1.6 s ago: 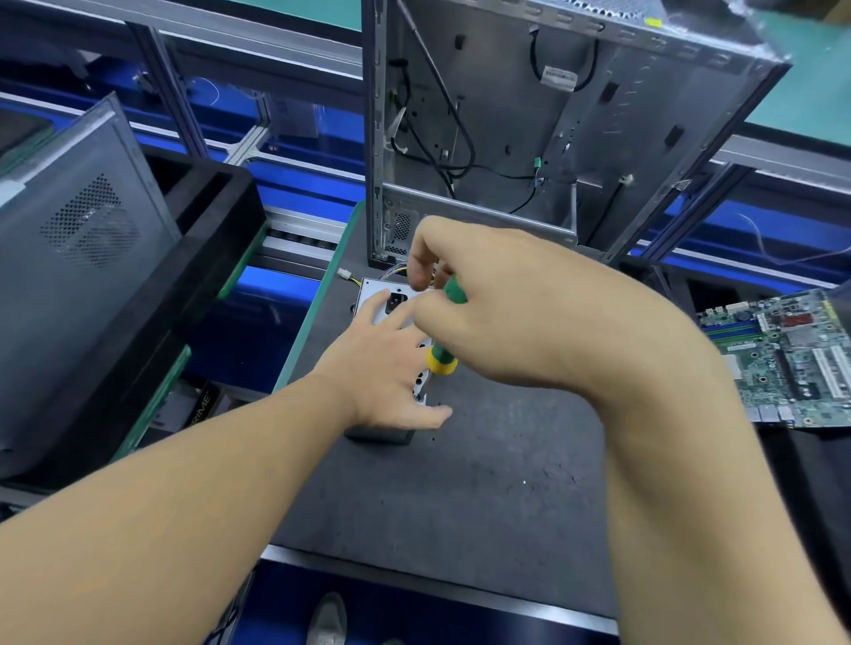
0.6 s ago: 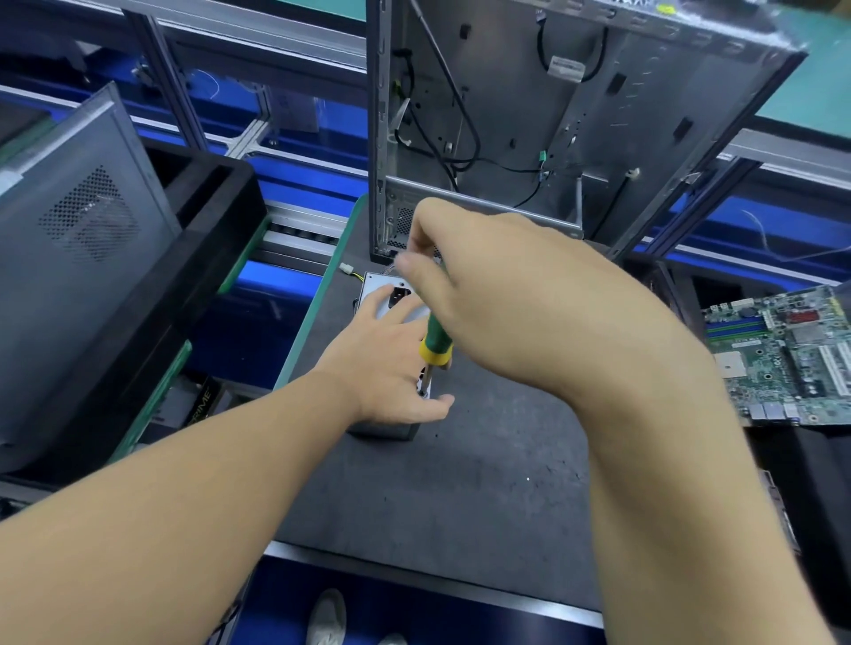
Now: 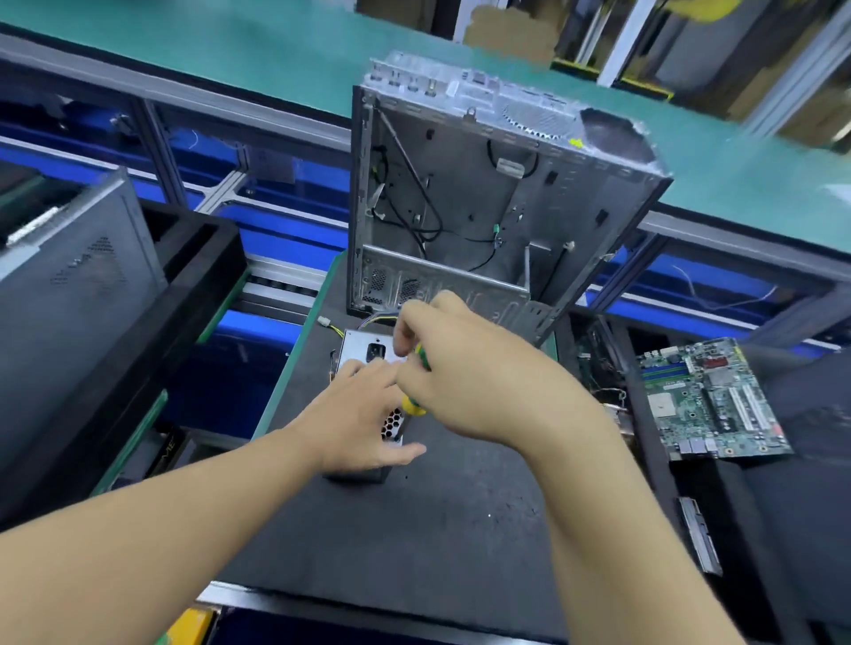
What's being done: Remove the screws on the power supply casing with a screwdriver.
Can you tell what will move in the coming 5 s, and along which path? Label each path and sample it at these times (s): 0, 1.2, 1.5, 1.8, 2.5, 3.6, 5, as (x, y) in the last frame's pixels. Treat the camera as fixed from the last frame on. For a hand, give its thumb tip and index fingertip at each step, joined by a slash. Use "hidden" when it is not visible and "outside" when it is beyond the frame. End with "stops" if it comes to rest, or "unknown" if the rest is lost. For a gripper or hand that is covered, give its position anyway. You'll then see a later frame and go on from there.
green and yellow screwdriver: (416, 392) (678, 433) (841, 521) (815, 478) (549, 376) (488, 384) (480, 402)
grey metal power supply with cables: (368, 403) (368, 403) (368, 403) (368, 403) (364, 413) (393, 425) (393, 426)
left hand: (421, 444)/(410, 426) (569, 475)/(566, 492) (644, 532)/(656, 547) (623, 446)/(619, 424) (328, 387)/(433, 367) (457, 448)/(456, 444) (458, 463)/(452, 378)
right hand: (402, 349)/(400, 341) (689, 384)/(690, 391) (840, 466)/(833, 471) (809, 427)/(802, 433) (548, 319)/(546, 332) (503, 316)/(508, 333) (468, 342)/(514, 353)

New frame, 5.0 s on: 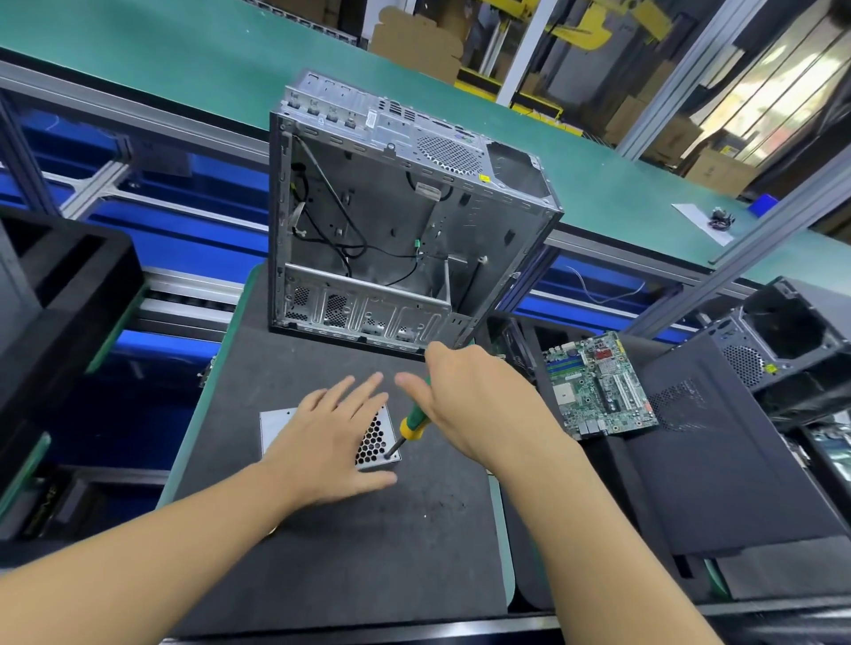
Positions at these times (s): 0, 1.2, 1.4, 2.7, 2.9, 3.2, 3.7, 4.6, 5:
left hand: (394, 478)/(383, 395) (387, 462)/(370, 400) (388, 466)/(368, 412) (387, 461)/(364, 411) (387, 460)/(370, 407) (388, 459)/(370, 401) (389, 456)/(372, 391) (386, 460)/(364, 407) (387, 460)/(365, 406)
right hand: (400, 370)/(441, 376) (424, 400)/(405, 390) (384, 371)/(411, 371) (380, 388)/(404, 368) (396, 364)/(400, 369) (392, 366)/(427, 358) (397, 349)/(426, 349) (408, 369)/(397, 369) (413, 374)/(397, 373)

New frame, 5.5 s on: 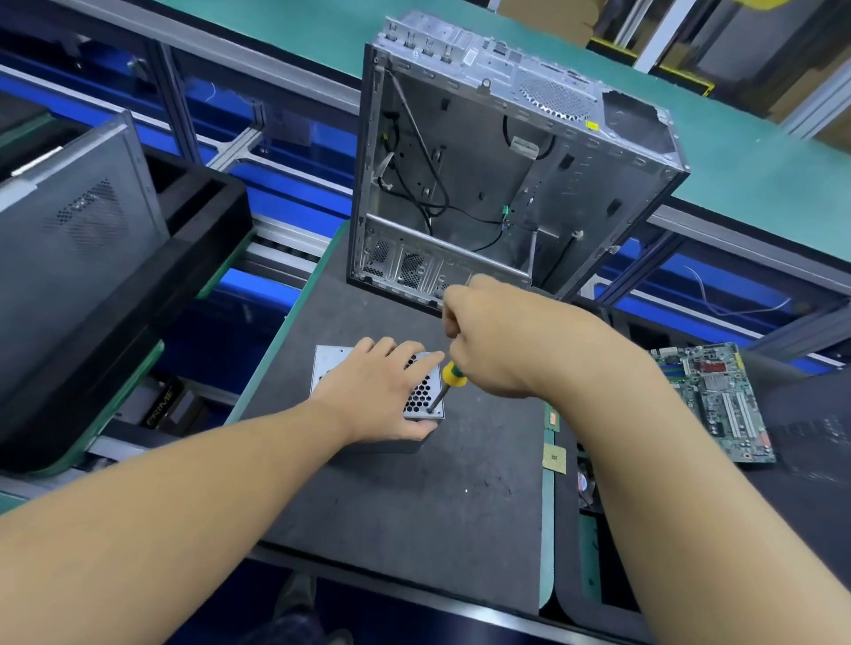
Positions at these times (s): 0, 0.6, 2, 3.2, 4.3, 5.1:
right hand: (462, 335)/(453, 334) (465, 333)/(446, 333) (450, 342)/(458, 324) (466, 337)/(455, 311) (444, 308)/(461, 313) (465, 320)/(467, 325)

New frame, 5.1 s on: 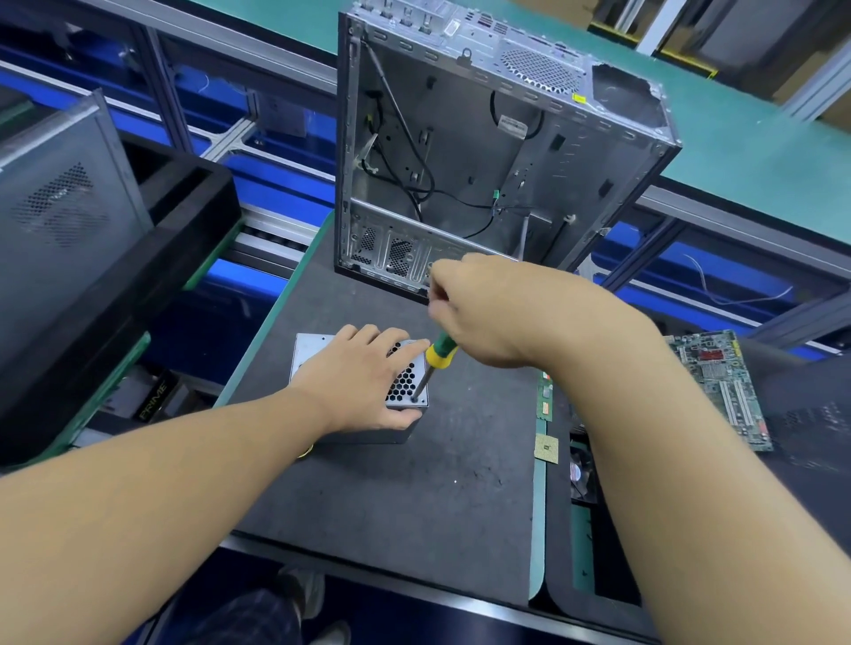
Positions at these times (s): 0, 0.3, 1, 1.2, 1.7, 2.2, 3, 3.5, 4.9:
green and yellow screwdriver: (441, 350) (437, 350) (443, 351) (433, 357) (429, 357) (433, 356) (436, 352) (438, 348) (482, 349)
left hand: (417, 408)/(412, 345) (418, 409)/(411, 352) (417, 408)/(416, 343) (416, 410)/(412, 355) (415, 413)/(411, 360) (417, 408)/(411, 356) (417, 412)/(416, 359) (405, 391)/(403, 392) (415, 391)/(407, 398)
right hand: (443, 302)/(446, 307) (448, 316)/(422, 314) (443, 293)/(440, 295) (433, 314)/(409, 305) (423, 313)/(421, 306) (423, 316)/(426, 304) (424, 287)/(440, 289) (434, 305)/(429, 287) (484, 285)/(483, 284)

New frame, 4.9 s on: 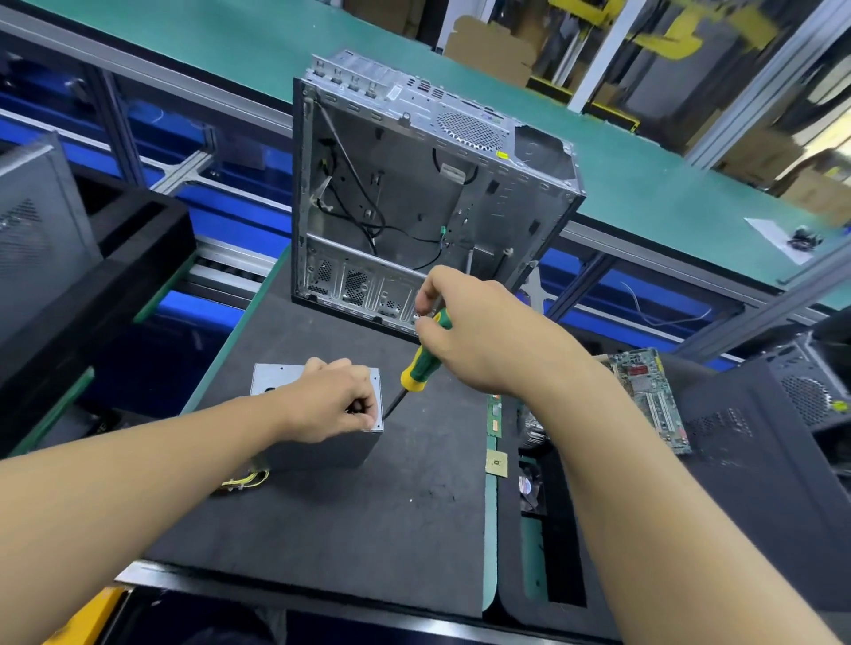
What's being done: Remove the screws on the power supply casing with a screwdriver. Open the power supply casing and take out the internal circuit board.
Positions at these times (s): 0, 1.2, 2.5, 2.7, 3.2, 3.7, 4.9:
green and yellow screwdriver: (420, 367) (435, 426) (664, 445) (584, 399) (447, 390) (422, 405) (422, 405)
grey metal power supply with cables: (316, 412) (314, 422) (323, 404) (323, 404) (322, 411) (313, 406) (303, 437)
left hand: (369, 412)/(361, 419) (354, 408)/(351, 410) (515, 464)/(524, 471) (444, 407)/(446, 392) (343, 387)/(257, 353) (312, 375)/(297, 402) (267, 391)/(293, 398)
right hand: (422, 312)/(422, 312) (444, 370)/(445, 362) (684, 402)/(693, 404) (600, 361)/(615, 367) (450, 410)/(454, 410) (339, 395)/(352, 372) (286, 417)/(370, 381)

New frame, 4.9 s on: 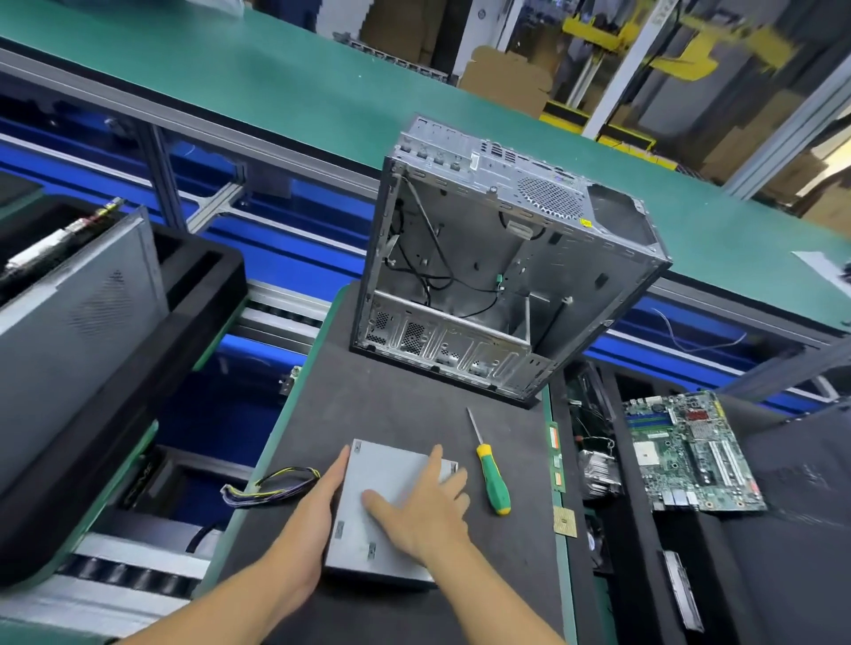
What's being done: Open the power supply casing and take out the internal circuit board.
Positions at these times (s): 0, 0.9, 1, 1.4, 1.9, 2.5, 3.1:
grey metal power supply with cables: (390, 512) (382, 492) (381, 492) (416, 499) (427, 508) (399, 481) (395, 476)
left hand: (350, 463)/(370, 465) (375, 470)/(372, 424) (379, 471)/(374, 415) (440, 489)/(427, 419) (423, 568)/(478, 455) (453, 476)/(389, 409) (455, 470)/(389, 414)
right hand: (366, 487)/(440, 442) (410, 472)/(422, 445) (407, 475)/(421, 435) (457, 484)/(461, 449) (480, 498)/(477, 467) (445, 471)/(460, 448) (445, 463)/(465, 442)

